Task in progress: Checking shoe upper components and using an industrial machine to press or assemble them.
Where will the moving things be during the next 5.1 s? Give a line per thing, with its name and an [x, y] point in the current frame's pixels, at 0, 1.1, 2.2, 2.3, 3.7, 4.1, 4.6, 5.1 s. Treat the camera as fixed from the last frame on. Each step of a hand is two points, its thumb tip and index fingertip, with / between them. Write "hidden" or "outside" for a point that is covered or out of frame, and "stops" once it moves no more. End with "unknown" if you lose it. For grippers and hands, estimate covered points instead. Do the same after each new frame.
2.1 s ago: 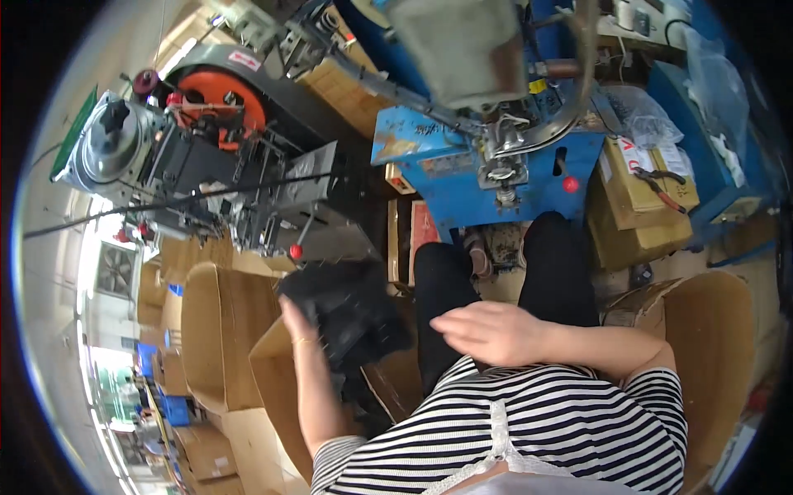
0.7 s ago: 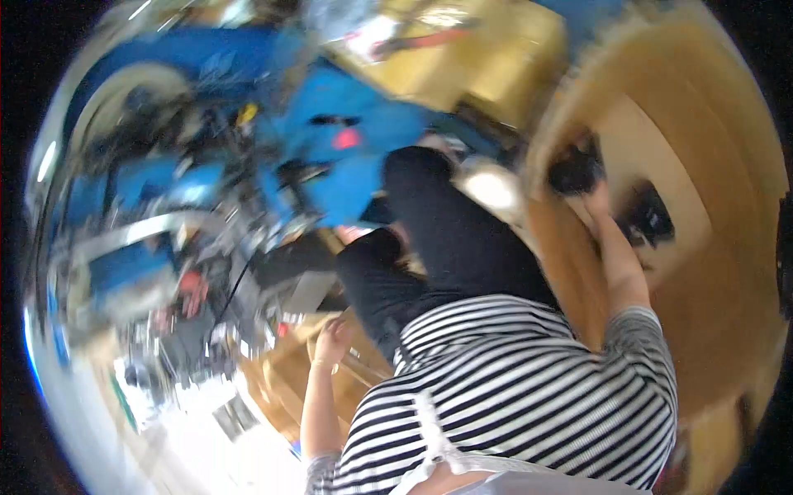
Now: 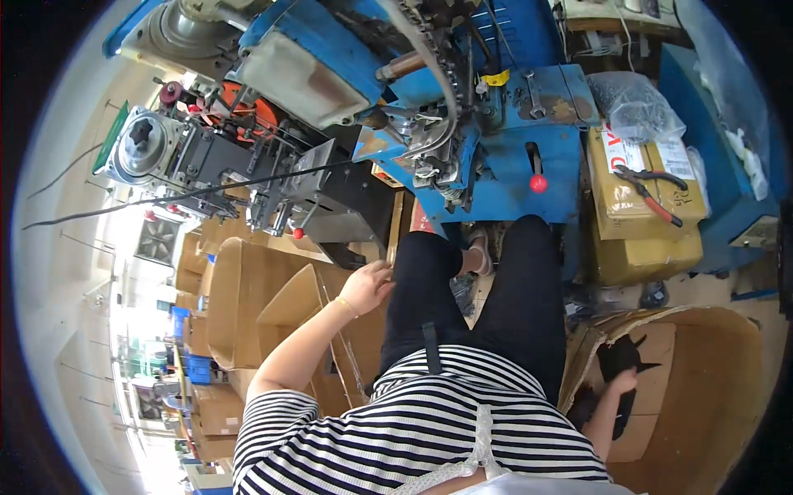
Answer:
black shoe upper: [619, 365] [467, 313] [458, 294] [458, 292] [453, 225] [452, 242] [429, 269] [440, 287]
left hand: [396, 288]/[396, 275] [430, 311]/[441, 303] [423, 315]/[432, 278] [422, 316]/[431, 278] [419, 200]/[420, 196] [415, 238]/[417, 217] [424, 279]/[421, 258] [437, 293]/[440, 273]
right hand: [642, 369]/[638, 370] [507, 299]/[505, 291] [502, 276]/[502, 277] [501, 275]/[501, 275] [495, 209]/[480, 206] [503, 229]/[493, 228] [428, 267]/[432, 254] [453, 282]/[458, 277]

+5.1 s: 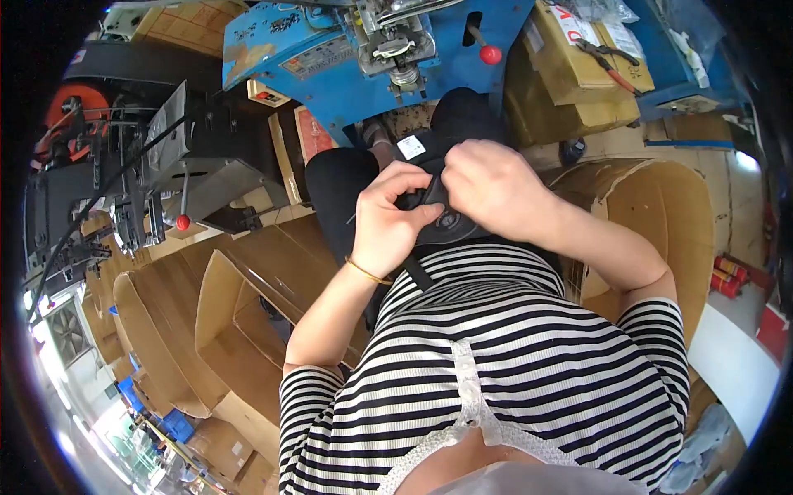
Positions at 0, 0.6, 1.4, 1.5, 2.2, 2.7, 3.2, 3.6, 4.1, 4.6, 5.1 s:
black shoe upper: [444, 202] [479, 192] [465, 148] [456, 133] [432, 100] [429, 105] [418, 95] [412, 93] [411, 93] [407, 96] [398, 92]
left hand: [436, 210]/[432, 183] [417, 188]/[405, 142] [421, 156]/[399, 127] [410, 128]/[390, 108] [381, 39]/[381, 58] [383, 43]/[385, 64] [368, 47]/[374, 66] [364, 45]/[362, 63] [380, 49]/[371, 59] [377, 45]/[367, 53] [375, 40]/[367, 38]
right hand: [463, 190]/[469, 181] [514, 178]/[501, 160] [519, 136]/[502, 123] [513, 117]/[496, 110] [499, 58]/[470, 53] [494, 65]/[467, 65] [473, 59]/[454, 61] [465, 60]/[454, 66] [466, 61]/[448, 64] [465, 63]/[447, 67] [435, 49]/[422, 58]

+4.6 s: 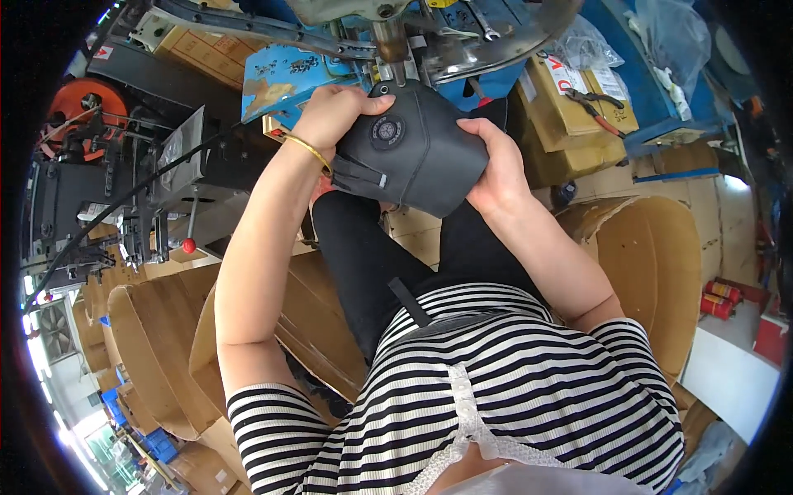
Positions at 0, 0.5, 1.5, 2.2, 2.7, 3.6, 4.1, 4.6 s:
black shoe upper: [414, 147] [407, 144] [416, 144] [418, 141] [421, 142] [438, 170] [413, 141] [410, 141]
left hand: [390, 99]/[380, 104] [389, 94]/[380, 90] [394, 103]/[385, 109] [389, 103]/[385, 111] [392, 103]/[381, 115] [420, 161]/[406, 143] [400, 98]/[384, 99] [403, 95]/[365, 87]
right hand: [466, 118]/[450, 121] [441, 107]/[429, 114] [459, 113]/[449, 117] [457, 119]/[454, 119] [465, 114]/[454, 117] [473, 169]/[460, 157] [449, 109]/[438, 109] [446, 117]/[437, 116]

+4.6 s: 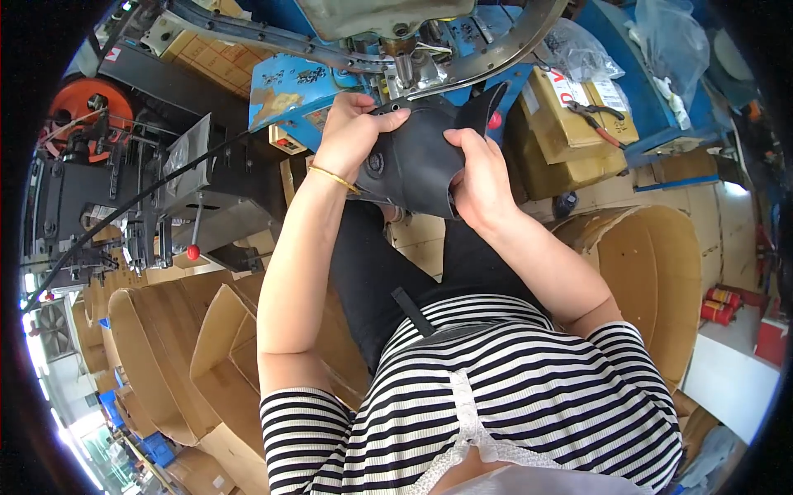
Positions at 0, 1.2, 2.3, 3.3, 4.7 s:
black shoe upper: [415, 155] [406, 157] [397, 152] [379, 275] [438, 191]
left hand: [409, 109]/[370, 100] [397, 114]/[373, 110] [394, 103]/[389, 106] [405, 304]/[398, 299] [355, 190]/[371, 158]
right hand: [451, 131]/[441, 130] [422, 142]/[414, 131] [394, 130]/[389, 117] [405, 284]/[406, 273] [478, 162]/[476, 152]

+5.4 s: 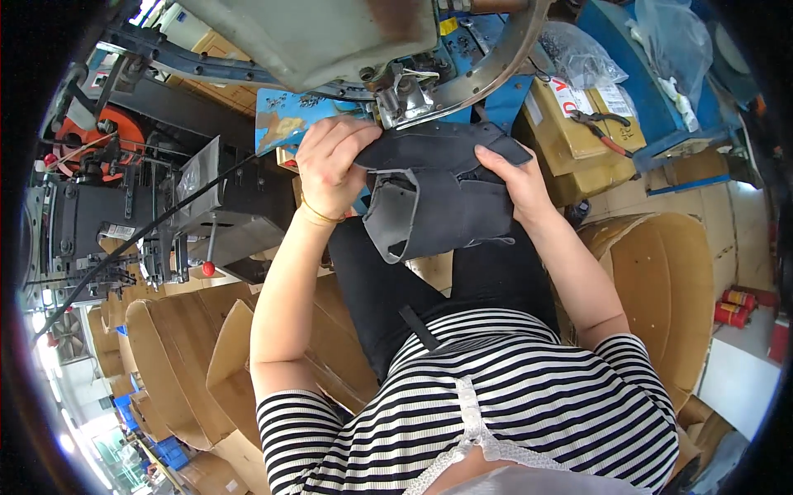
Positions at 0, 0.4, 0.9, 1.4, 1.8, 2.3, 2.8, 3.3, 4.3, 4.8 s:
black shoe upper: [440, 188] [437, 188] [430, 185] [430, 187] [419, 188] [417, 186] [406, 190] [406, 189] [395, 200] [383, 210]
left hand: [356, 153]/[374, 129] [358, 155]/[378, 133] [346, 156]/[362, 132] [348, 162]/[362, 137] [335, 170]/[348, 143] [336, 168]/[348, 143] [330, 173]/[336, 153] [330, 172]/[335, 152] [319, 181]/[322, 166] [313, 184]/[299, 166]
right hand: [479, 149]/[474, 144] [475, 155]/[469, 150] [466, 147]/[460, 142] [460, 151]/[455, 145] [445, 145]/[441, 139] [449, 143]/[449, 136] [431, 144]/[456, 122] [448, 137]/[447, 134] [426, 137]/[426, 132] [415, 137]/[415, 144]

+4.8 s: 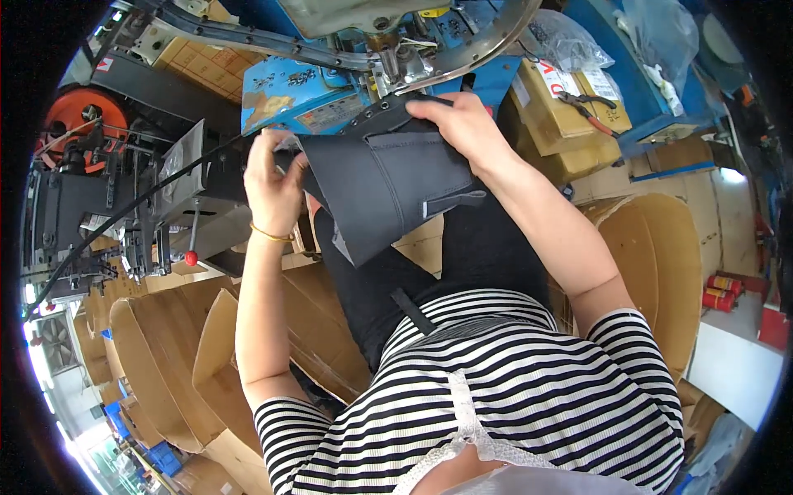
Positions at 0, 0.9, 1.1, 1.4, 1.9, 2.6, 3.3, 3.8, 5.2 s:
black shoe upper: [382, 173] [334, 262] [229, 358] [248, 409] [248, 409] [248, 409] [248, 409] hidden hidden
left hand: [305, 155]/[292, 136] [256, 274]/[264, 259] [209, 359]/[200, 347] [232, 372]/[222, 369] [354, 215]/[333, 200] [354, 206]/[349, 201] [358, 208]/[347, 200] [359, 204]/[341, 200] [366, 231]/[361, 225]
right hand: [412, 106]/[410, 115] [389, 190]/[385, 182] [419, 214]/[415, 210] [430, 224]/[423, 223] [460, 250]/[457, 242] outside outside outside/[267, 490] unknown

